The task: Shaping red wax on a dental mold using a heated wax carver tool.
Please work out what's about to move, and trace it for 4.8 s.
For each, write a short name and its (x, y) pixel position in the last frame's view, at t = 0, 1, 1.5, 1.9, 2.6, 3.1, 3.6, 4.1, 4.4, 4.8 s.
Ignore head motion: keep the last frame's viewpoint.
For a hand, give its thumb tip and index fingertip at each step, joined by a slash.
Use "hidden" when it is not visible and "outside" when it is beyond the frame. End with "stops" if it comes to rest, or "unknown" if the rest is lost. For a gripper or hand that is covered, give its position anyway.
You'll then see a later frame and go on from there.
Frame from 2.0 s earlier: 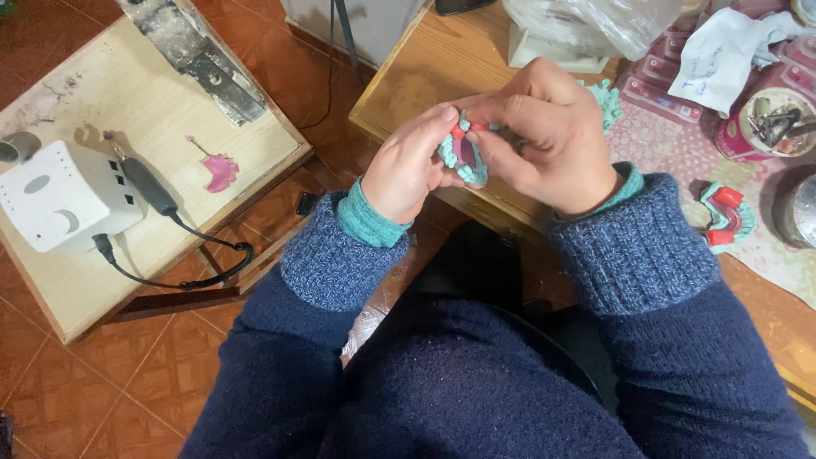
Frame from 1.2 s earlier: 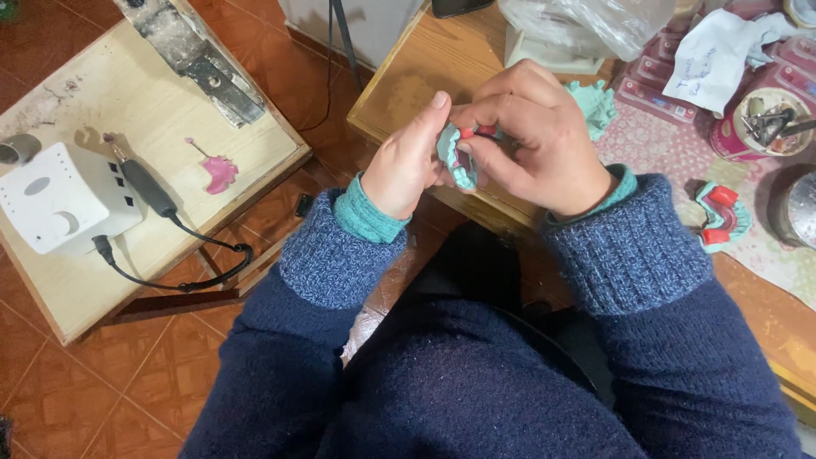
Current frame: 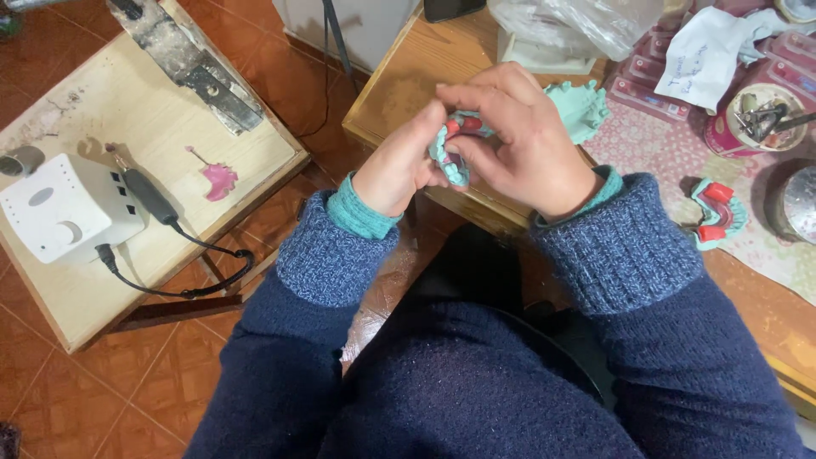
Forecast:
small teal dental mold with red wax: (456, 148) (440, 99) (437, 97) (435, 95) (431, 95) (438, 98) (450, 102) (465, 101) stops
U-shaped teal dental mold with red wax blocks: (718, 212) (718, 212) (718, 212) (718, 212) (718, 212) (718, 212) (718, 212) (718, 212) (718, 212) (701, 207)
left hand: (432, 105)/(476, 123) (432, 101)/(455, 67) (421, 123)/(446, 69) (418, 122)/(421, 102) (418, 118)/(421, 107) (450, 114)/(435, 70) (463, 118)/(455, 69) (729, 272)/(756, 150) (707, 255)/(784, 154) (695, 247)/(704, 184)
right hand: (456, 144)/(446, 90) (500, 132)/(458, 87) (500, 132)/(456, 86) (494, 123)/(450, 94) (491, 128)/(442, 100) (522, 87)/(487, 59) (538, 243)/(526, 208) outside outside outside

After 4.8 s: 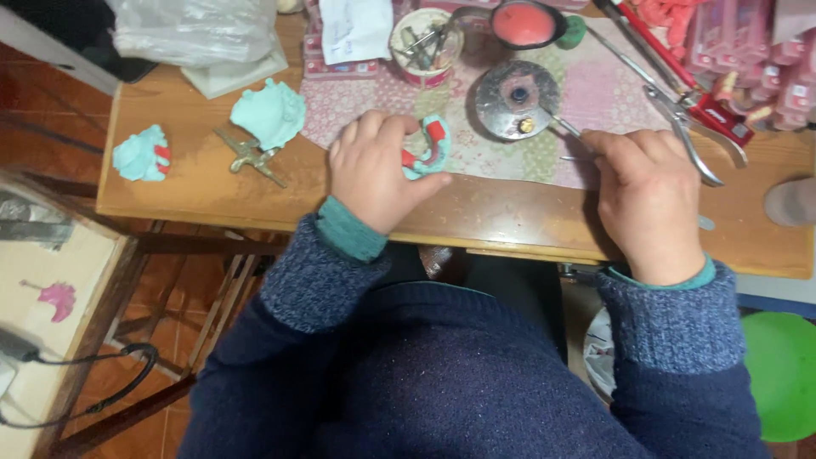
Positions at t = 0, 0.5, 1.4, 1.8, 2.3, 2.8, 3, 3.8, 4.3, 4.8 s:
U-shaped teal dental mold with red wax blocks: (427, 145) (401, 142) (423, 100) (449, 116) (461, 121) (445, 111) (446, 112) (440, 108) (441, 115) (442, 115)
metal wax carver: (584, 138) (649, 112) (634, 107) (612, 106) (605, 100) (600, 105) stops
left hand: (444, 179)/(413, 127) (412, 172)/(383, 86) (417, 147)/(387, 31) (460, 154)/(425, 60) (455, 151)/(453, 61) (456, 151)/(429, 59) (458, 152)/(431, 53) (459, 158)/(424, 50) (463, 149)/(426, 56) (462, 148)/(430, 50)
right hand: (611, 162)/(594, 151) (636, 156)/(628, 127) (656, 104)/(628, 99) (625, 102)/(603, 98) (625, 102)/(603, 100) (623, 104)/(599, 104) (622, 104)/(598, 104) (619, 106)/(598, 104) (619, 104)/(590, 99) (621, 103)/(590, 104)

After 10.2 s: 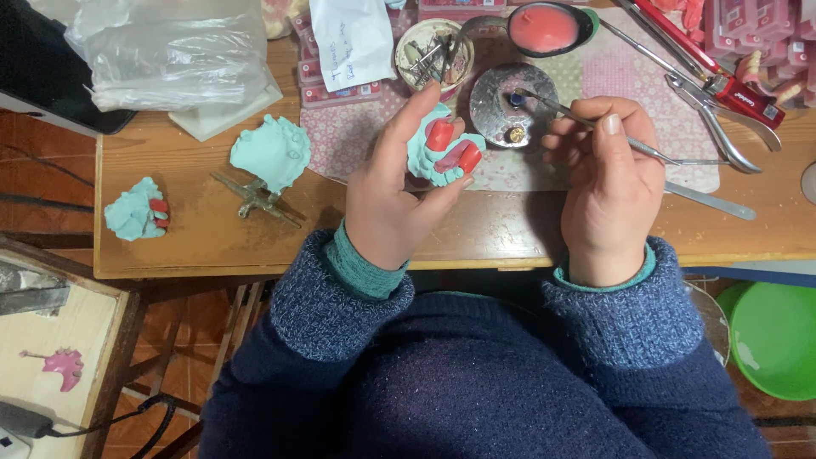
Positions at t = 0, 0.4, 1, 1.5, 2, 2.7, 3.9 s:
metal wax carver: (594, 126) (595, 126) (595, 126) (594, 127) (548, 188) stops
left hand: (461, 174)/(431, 87) (460, 175)/(429, 85) (460, 175)/(430, 87) (462, 177)/(427, 92) (462, 181)/(424, 96) stops
right hand: (615, 115)/(586, 113) (616, 116)/(586, 113) (615, 115)/(585, 114) (612, 118)/(582, 114) (555, 191)/(526, 182) stops

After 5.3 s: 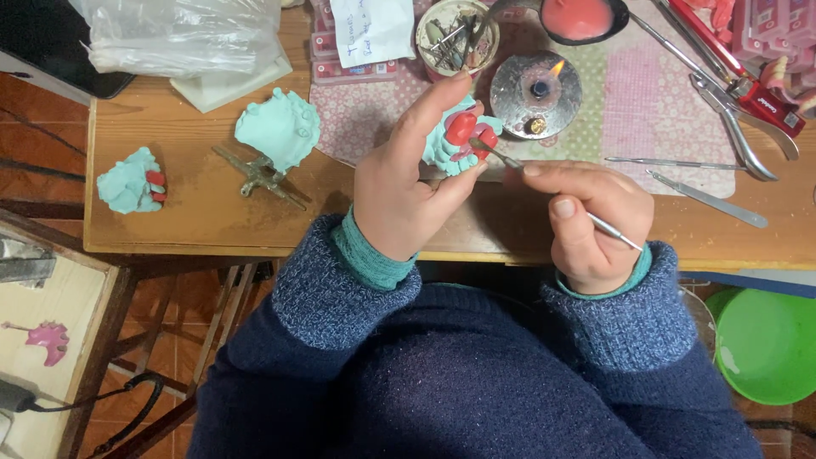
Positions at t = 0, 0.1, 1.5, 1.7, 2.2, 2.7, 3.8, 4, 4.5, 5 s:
U-shaped teal dental mold with red wax blocks: (462, 136) (463, 136) (465, 137) (467, 140) (474, 147) (472, 147) stops
metal wax carver: (558, 194) (569, 192) (578, 185) (577, 189) (583, 190) (577, 211) (563, 202) (560, 202) (562, 200) (570, 207)
left hand: (476, 164)/(453, 88) (479, 165)/(455, 88) (480, 167)/(457, 89) (480, 169)/(461, 91) (482, 178)/(472, 101) (483, 177)/(465, 99) (484, 173)/(457, 93) stops
right hand: (566, 192)/(545, 172) (566, 188)/(545, 169) (567, 189)/(546, 174) (574, 187)/(555, 177) (583, 179)/(577, 175) (583, 201)/(571, 192) (560, 206)/(551, 189) (556, 205)/(548, 191) (558, 204)/(548, 190) (563, 214)/(555, 199)

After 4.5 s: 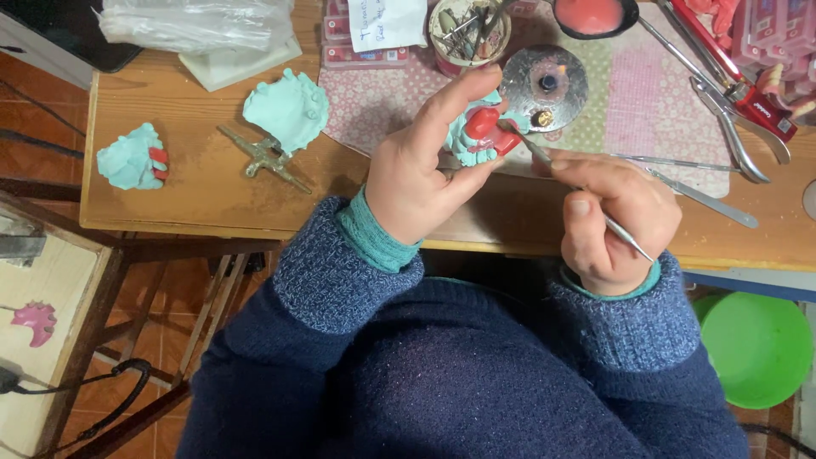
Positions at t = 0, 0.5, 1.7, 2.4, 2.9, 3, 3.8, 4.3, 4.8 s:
U-shaped teal dental mold with red wax blocks: (486, 130) (484, 129) (474, 116) (482, 127) (488, 133) (489, 133) (485, 132) (471, 141) (477, 131)
metal wax carver: (576, 190) (584, 197) (698, 83) (659, 131) (594, 184) (594, 185) (634, 186) (624, 114) (669, 66)
left hand: (495, 159)/(479, 81) (493, 161)/(475, 78) (489, 163)/(461, 51) (475, 164)/(474, 77) (474, 171)/(486, 89) (475, 171)/(487, 89) (470, 170)/(480, 85) (478, 175)/(472, 85) (469, 188)/(481, 62)
right hand: (572, 194)/(561, 180) (577, 204)/(568, 190) (707, 79)/(688, 67) (674, 125)/(642, 121) (588, 180)/(569, 167) (589, 180)/(570, 164) (619, 175)/(597, 161) (631, 103)/(611, 92) (673, 60)/(657, 45)

